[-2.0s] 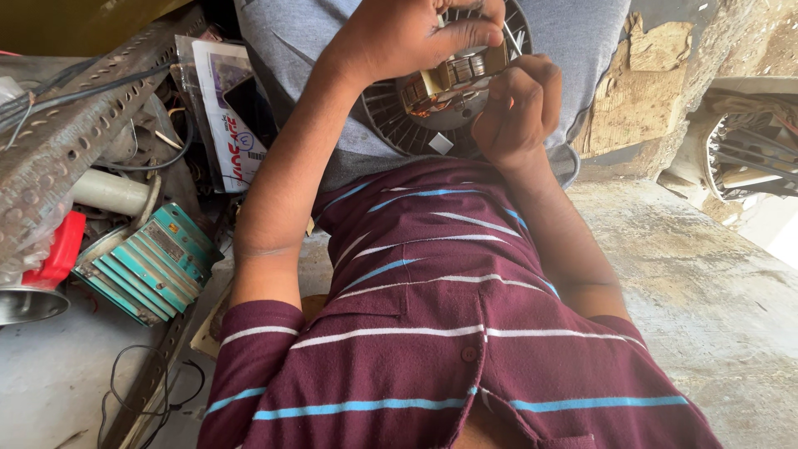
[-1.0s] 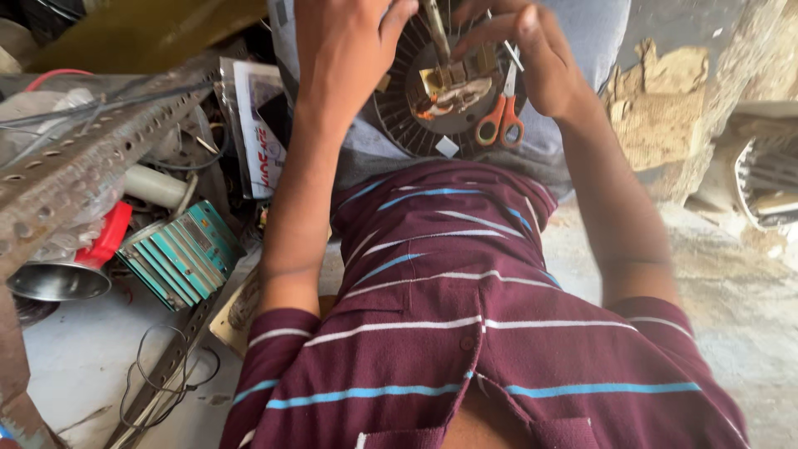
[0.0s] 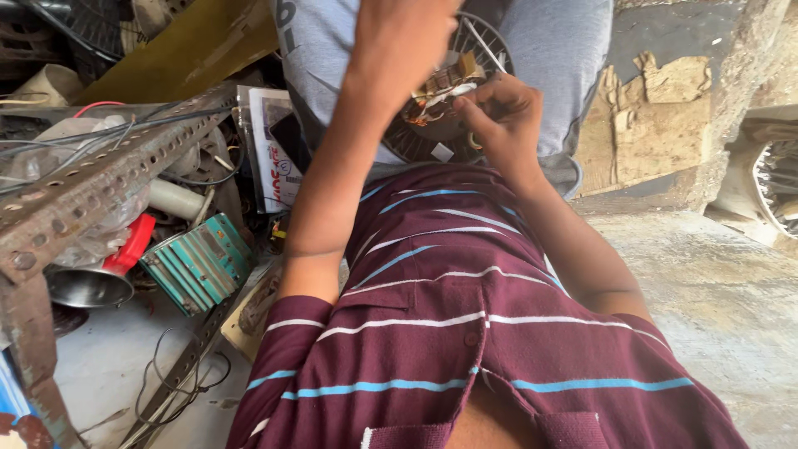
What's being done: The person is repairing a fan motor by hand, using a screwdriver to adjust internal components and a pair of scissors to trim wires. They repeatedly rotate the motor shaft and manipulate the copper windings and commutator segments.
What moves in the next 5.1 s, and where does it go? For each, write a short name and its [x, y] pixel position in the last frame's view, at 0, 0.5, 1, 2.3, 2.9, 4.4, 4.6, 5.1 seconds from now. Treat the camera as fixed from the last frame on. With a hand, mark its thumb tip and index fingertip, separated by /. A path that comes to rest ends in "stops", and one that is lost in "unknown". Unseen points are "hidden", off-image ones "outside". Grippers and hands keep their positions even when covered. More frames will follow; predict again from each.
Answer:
fan motor stator with copper windings: [446, 91] [451, 92] [449, 86] [450, 96] [446, 95] [452, 98] [453, 93] [467, 86]
orange-handled scissors: [478, 135] [478, 135] [478, 135] [478, 135] hidden [489, 121] [495, 119] [524, 132]
left hand: [453, 11]/[443, 15] [435, 125]/[430, 120] [440, 150]/[437, 156] [420, 146]/[408, 120] [436, 107]/[435, 91] [455, 104]/[442, 88] [468, 97]/[447, 87] [502, 86]/[466, 31]
right hand: [465, 103]/[470, 108] [482, 22]/[450, 63] [448, 129]/[439, 113] [479, 116]/[482, 97] [462, 98]/[464, 75] [480, 154]/[496, 122] [489, 159]/[516, 101] [520, 158]/[538, 143]

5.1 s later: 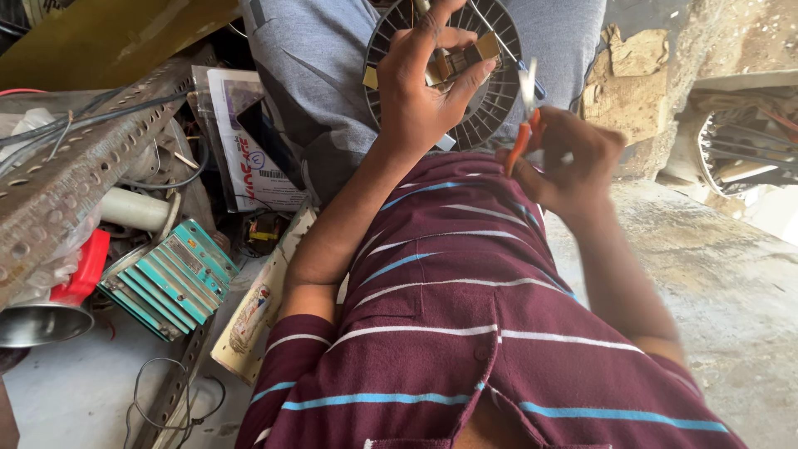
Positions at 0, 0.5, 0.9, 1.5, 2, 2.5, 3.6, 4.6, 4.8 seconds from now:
fan motor stator with copper windings: [459, 62] [475, 51] [484, 43] [478, 43] [472, 46] [448, 70] [421, 65] [424, 66] [429, 65]
orange-handled scissors: [527, 115] [531, 84] [539, 79] [539, 74] [540, 55] [488, 107] hidden [476, 110] [476, 110]
thin copper wire: hidden hidden hidden hidden hidden hidden [319, 34] [338, 47] [342, 50]
left hand: [495, 62]/outside [508, 52]/outside [518, 47]/outside [517, 47]/outside [513, 46]/outside [425, 101]/[401, 24] [407, 158]/[388, 157] [398, 59]/[381, 57] [428, 137]/[430, 124]
right hand: [509, 139]/[527, 123] [521, 106]/[543, 106] [531, 101]/[556, 100] [538, 107]/[558, 90] [545, 91]/[565, 84] [484, 120]/[505, 118] [417, 121]/[405, 101] outside/[418, 35] [455, 30]/[444, 28]

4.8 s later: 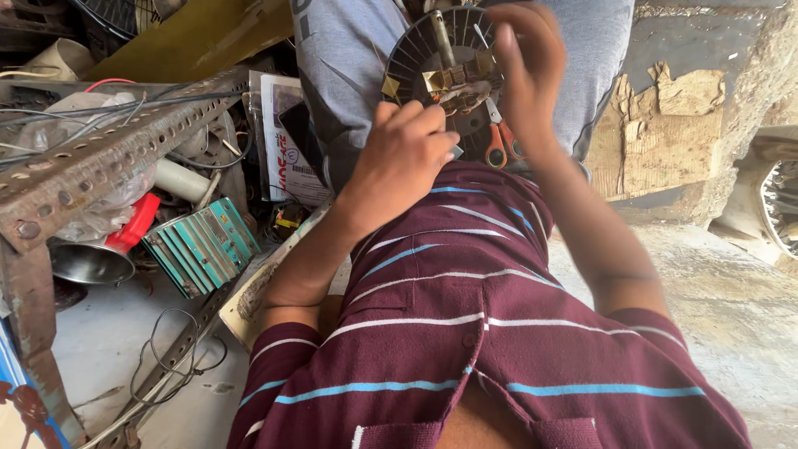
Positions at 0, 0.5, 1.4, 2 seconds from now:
right hand: [485, 58]/[476, 56] [464, 104]/[469, 101] [461, 114]/[467, 108] [506, 28]/[461, 59]

